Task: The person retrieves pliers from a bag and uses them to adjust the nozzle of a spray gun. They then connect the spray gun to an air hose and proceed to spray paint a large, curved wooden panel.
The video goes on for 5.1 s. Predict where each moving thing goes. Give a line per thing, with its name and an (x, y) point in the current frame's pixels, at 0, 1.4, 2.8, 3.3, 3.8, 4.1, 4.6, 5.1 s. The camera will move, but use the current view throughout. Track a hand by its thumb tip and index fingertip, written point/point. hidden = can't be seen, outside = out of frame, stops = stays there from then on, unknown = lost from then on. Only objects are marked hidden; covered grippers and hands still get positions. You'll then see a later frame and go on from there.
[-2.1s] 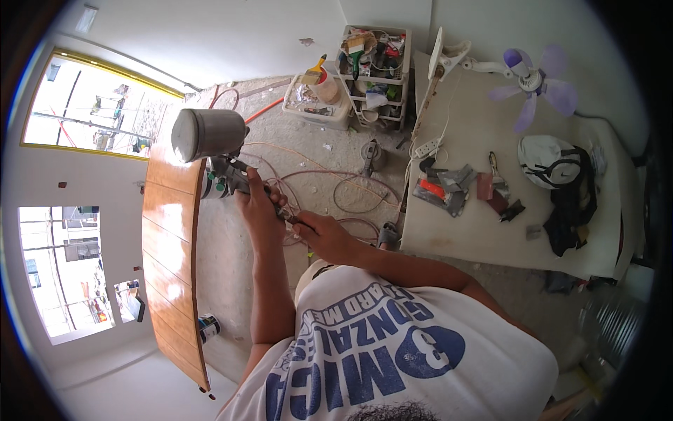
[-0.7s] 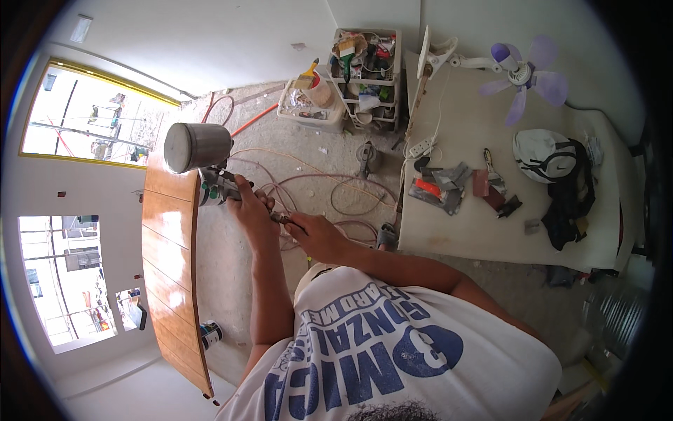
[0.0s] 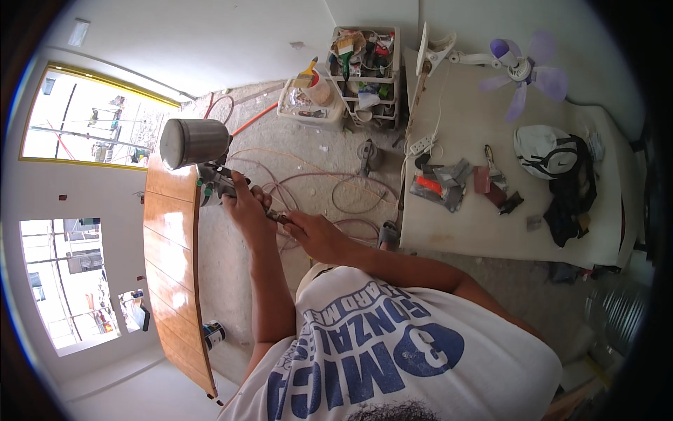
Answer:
silver spray gun with paint cup: (209, 172) (201, 159) (255, 127) (245, 106) (188, 124) (175, 129) (165, 137) (163, 144)
red air hose: (294, 225) (291, 240) (300, 237) (231, 226) (209, 221) (202, 222) (200, 225) (201, 230)
left hand: (235, 171)/(243, 181) (209, 174)/(236, 178) (260, 161)/(279, 147) (257, 192)/(273, 180) (220, 209)/(231, 198) (213, 215)/(215, 197) (213, 223)/(206, 206) (213, 230)/(209, 217)
right hand: (288, 228)/(291, 225) (281, 250)/(283, 235) (273, 183)/(277, 165) (245, 146)/(260, 138) (193, 149)/(205, 149) (180, 152)/(193, 148) (175, 161)/(184, 155) (174, 167)/(184, 163)

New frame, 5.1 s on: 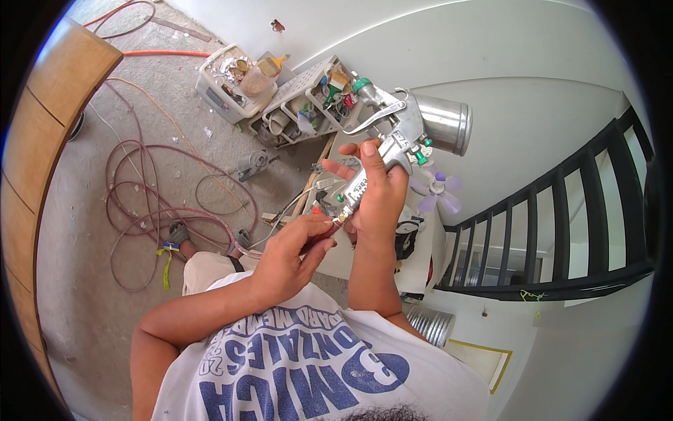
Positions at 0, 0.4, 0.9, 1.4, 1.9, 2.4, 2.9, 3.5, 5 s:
silver spray gun with paint cup: (407, 123) (413, 134) (406, 135) (408, 133) (426, 146) (429, 160) (426, 160) (429, 151) (431, 168)
red air hose: (219, 223) (223, 230) (224, 233) (228, 234) (233, 237) (240, 241) (233, 242) (236, 243) (230, 257)
left hand: (326, 243)/(329, 225) (331, 231)/(335, 228) (331, 226)/(329, 233) (324, 241)/(323, 228) (343, 258)/(335, 255) (341, 269)/(335, 278) (336, 269)/(331, 265) (346, 256)/(339, 249) (352, 267)/(346, 256)
right hand: (367, 144)/(362, 144) (372, 155)/(366, 153) (365, 160)/(358, 165) (368, 156)/(359, 163) (393, 160)/(379, 178) (398, 175)/(381, 196) (395, 173)/(378, 192) (397, 163)/(380, 184) (408, 177)/(390, 196)

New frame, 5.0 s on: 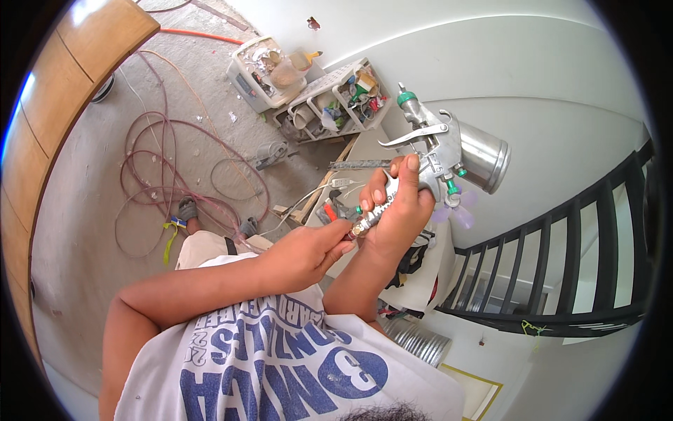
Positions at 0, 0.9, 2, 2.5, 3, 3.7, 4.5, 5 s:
silver spray gun with paint cup: (443, 147) (411, 120) (200, 97) (194, 130) (257, 45) (203, 99) (107, 247) (93, 241)
red air hose: (226, 216) (318, 232) (142, 207) (216, 193) (282, 158) (230, 254) (193, 361) (189, 348)
left hand: (350, 248)/(346, 237) (329, 201)/(327, 169) (223, 105)/(169, 74) (186, 154)/(143, 157) (190, 207)/(179, 199) (120, 256)/(120, 242) (83, 230)/(99, 235) (95, 225)/(123, 215)
right hand: (418, 154)/(398, 173) (376, 135)/(368, 155) (204, 169)/(200, 149) (217, 172)/(203, 156) (240, 81)/(241, 60) (181, 149)/(199, 123) (110, 312)/(104, 275) (105, 290)/(105, 257)

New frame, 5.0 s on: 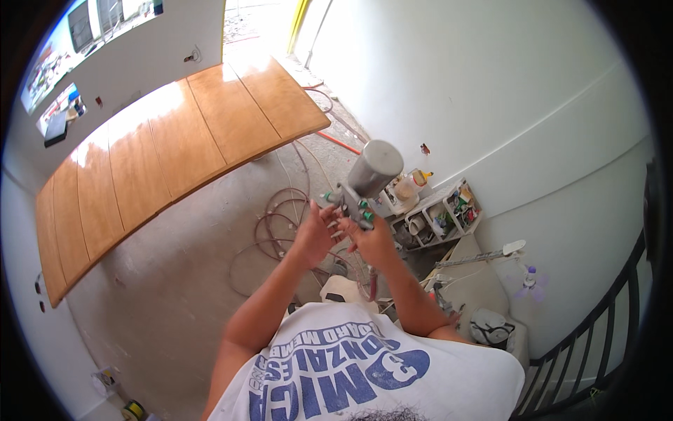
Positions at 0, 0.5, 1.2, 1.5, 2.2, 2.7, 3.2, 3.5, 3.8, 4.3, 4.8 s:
silver spray gun with paint cup: (359, 193) (417, 129) (345, 155) (363, 138) (270, 185) (335, 139) (310, 157) (242, 194) (196, 226) (217, 210) (149, 258)
red air hose: (372, 288) (353, 229) (315, 223) (314, 194) (239, 253) (283, 198) (255, 215) (192, 254) (161, 282) (161, 280) (125, 316)
left hand: (319, 205)/(342, 210) (305, 275)/(300, 275) (250, 246)/(242, 249) (256, 231)/(249, 236) (181, 257)/(174, 257) (226, 225)/(226, 223) (196, 228)/(198, 224) (144, 256)/(147, 252) (121, 281)/(125, 277) (118, 300)/(121, 293) (90, 311)/(92, 305)
right hand: (345, 221)/(346, 211) (399, 135)/(398, 140) (338, 162)/(340, 159) (350, 142)/(355, 140) (262, 196)/(267, 189) (322, 144)/(329, 142) (296, 164)/(301, 162) (229, 203)/(239, 196) (186, 238)/(194, 226) (203, 215)/(213, 208) (140, 269)/(147, 258)

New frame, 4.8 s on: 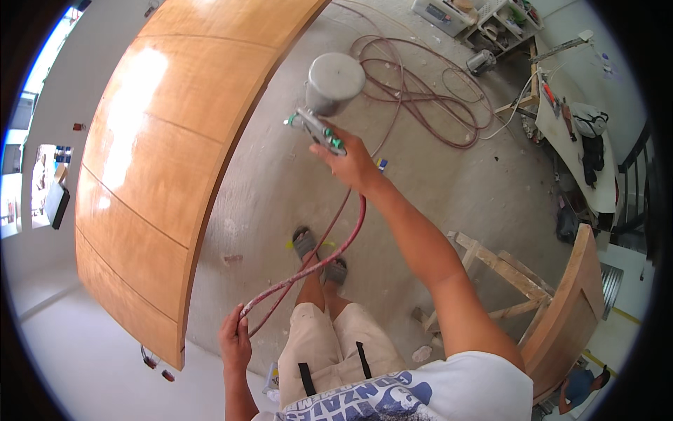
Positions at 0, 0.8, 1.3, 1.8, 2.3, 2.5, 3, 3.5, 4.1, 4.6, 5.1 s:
silver spray gun with paint cup: (323, 116) (283, 185) (221, 341) (211, 395) (230, 320) (247, 260) (297, 124) (221, 358) (226, 417) (539, 290) hidden
red air hose: (326, 261) (287, 324) (250, 391) (240, 410) (241, 380) (243, 352) (258, 289) (249, 395) outside (375, 381) (538, 129)
left hand: (244, 320)/(241, 306) (239, 365)/(236, 354) (222, 401)/(221, 394) (230, 420)/(230, 415) (222, 395)/(219, 388) (220, 375)/(216, 366) (230, 344)/(225, 333) (234, 408)/(230, 402) (250, 419)/(247, 414) (258, 344)/(259, 334) (350, 221)/(345, 219)
right hand: (316, 148)/(316, 122) (279, 215)/(282, 188) (230, 359)/(224, 342) (223, 405)/(213, 396) (234, 338)/(230, 320) (244, 279)/(244, 256) (279, 150)/(285, 131) (232, 372)/(222, 359) outside/(233, 416) (487, 371)/(482, 326) unknown

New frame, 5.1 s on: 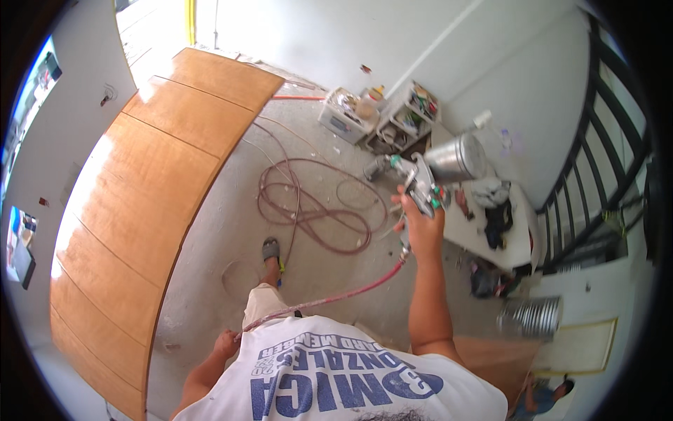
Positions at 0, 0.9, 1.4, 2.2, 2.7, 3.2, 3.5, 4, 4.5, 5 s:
silver spray gun with paint cup: (426, 176) outside outside outside (158, 15) (114, 65) (90, 92) (58, 175) (45, 266) (67, 325)
red air hose: (336, 297) (352, 37) (356, 23) (282, 23) (203, 19) (161, 41) (136, 56) (109, 140) (84, 220) (79, 275)
right hand: (406, 195)/(406, 183) outside outside (258, 0)/outside (167, 17)/(162, 21) (123, 60)/(121, 67) (100, 86)/(98, 93) (66, 168)/(65, 176) (51, 261)/(51, 264) (70, 321)/(70, 325)

